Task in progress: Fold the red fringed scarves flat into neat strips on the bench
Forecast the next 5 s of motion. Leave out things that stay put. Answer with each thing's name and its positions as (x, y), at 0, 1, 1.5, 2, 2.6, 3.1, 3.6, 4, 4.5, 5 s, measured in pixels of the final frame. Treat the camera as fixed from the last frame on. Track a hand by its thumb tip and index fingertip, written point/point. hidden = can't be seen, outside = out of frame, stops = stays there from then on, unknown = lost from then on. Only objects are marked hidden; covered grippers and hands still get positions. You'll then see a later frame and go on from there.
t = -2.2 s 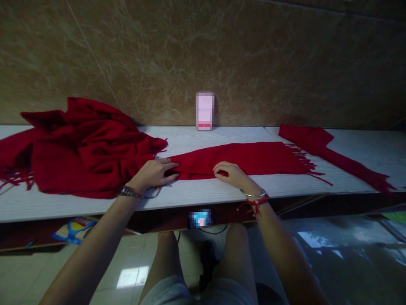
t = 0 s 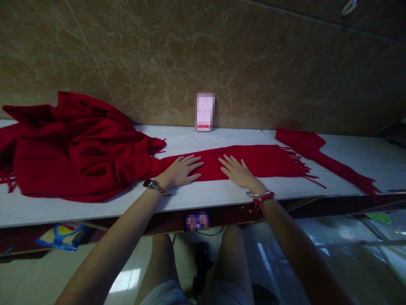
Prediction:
left hand: (200, 175)/(202, 164) (198, 175)/(199, 164) (222, 169)/(220, 156) (224, 169)/(222, 159) (203, 155)/(201, 148) (199, 160)/(201, 163) (196, 160)/(198, 161) (199, 159)/(203, 160) (197, 158)/(202, 157) (188, 146)/(196, 145)
right hand: (221, 169)/(217, 160) (264, 159)/(261, 153) (239, 157)/(234, 149) (271, 149)/(269, 147) (224, 153)/(222, 147) (231, 153)/(224, 151) (233, 154)/(225, 151) (235, 150)/(227, 150) (234, 151)/(227, 152) (232, 151)/(228, 142)

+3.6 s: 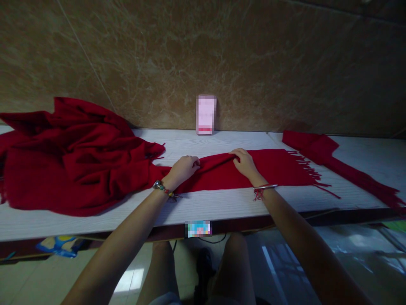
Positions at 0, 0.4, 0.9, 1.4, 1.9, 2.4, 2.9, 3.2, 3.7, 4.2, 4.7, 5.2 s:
left hand: (196, 166)/(199, 167) (199, 166)/(204, 167) (197, 165)/(202, 163) (188, 151)/(196, 150) (195, 151)/(198, 148) (206, 157)/(209, 155) (214, 167)/(207, 156) (216, 168)/(209, 156) (218, 171)/(206, 156) unknown
right hand: (236, 160)/(227, 156) (238, 156)/(230, 156) (237, 156)/(229, 158) (235, 156)/(230, 147) (231, 157)/(226, 152) (231, 158)/(228, 151) (232, 157)/(228, 151) (224, 161)/(219, 152) (239, 156)/(239, 150) (239, 157)/(239, 151) (241, 154)/(238, 148) (275, 152)/(273, 150)

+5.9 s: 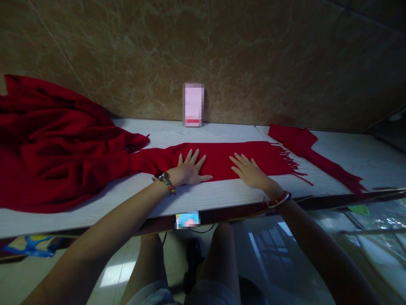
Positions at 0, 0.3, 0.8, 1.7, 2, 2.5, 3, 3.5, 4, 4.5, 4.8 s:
left hand: (211, 177)/(205, 156) (212, 177)/(208, 159) (196, 169)/(193, 153) (137, 162)/(140, 153) (106, 155)/(116, 152) (72, 160)/(98, 157) (168, 178)/(176, 175) (174, 171)/(181, 169) (172, 173)/(180, 166) (176, 172)/(178, 171) (177, 170)/(178, 170)
right hand: (231, 169)/(227, 158) (265, 163)/(262, 156) (214, 162)/(212, 152) (219, 160)/(216, 152) (219, 160)/(216, 152) (219, 159)/(216, 152) (220, 159)/(216, 152) (221, 160)/(214, 158) (196, 180)/(190, 174) (196, 180)/(191, 173) (197, 176)/(193, 172)

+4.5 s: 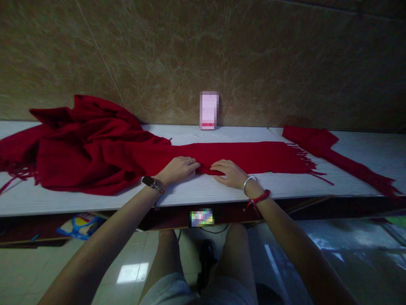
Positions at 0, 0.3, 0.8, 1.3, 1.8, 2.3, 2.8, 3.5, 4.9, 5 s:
left hand: (195, 169)/(197, 168) (197, 167)/(197, 167) (197, 168)/(196, 168) (196, 170)/(196, 169) (197, 168)/(196, 169) (190, 166)/(192, 167) (193, 174)/(195, 173) (201, 178)/(205, 168) (203, 184)/(205, 168) unknown
right hand: (213, 176)/(208, 171) (214, 172)/(210, 169) (216, 168)/(215, 170) (218, 169)/(216, 170) (221, 168)/(216, 168) (224, 168)/(216, 169) (221, 171)/(212, 173) (214, 149)/(210, 151) (202, 142)/(201, 144) (202, 140)/(201, 142)

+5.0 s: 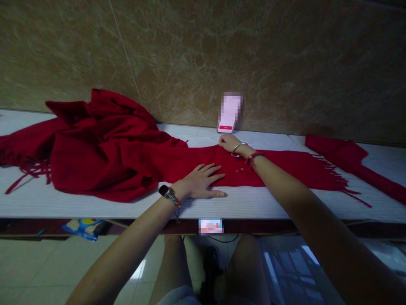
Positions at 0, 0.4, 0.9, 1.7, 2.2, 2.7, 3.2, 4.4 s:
right hand: (220, 144)/(217, 147) (217, 146)/(214, 147) (219, 142)/(221, 144) (224, 179)/(220, 165) (223, 178)/(223, 162) (229, 164)/(233, 154) (240, 156)/(242, 150) (228, 160)/(227, 151)

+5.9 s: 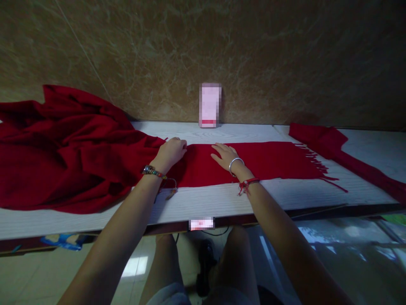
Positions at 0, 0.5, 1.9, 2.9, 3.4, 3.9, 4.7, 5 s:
left hand: (184, 149)/(184, 150) (177, 152)/(181, 152) (176, 149)/(175, 150) (200, 155)/(196, 146) (196, 155)/(191, 142) (199, 157)/(192, 145) (202, 159)/(197, 146) unknown

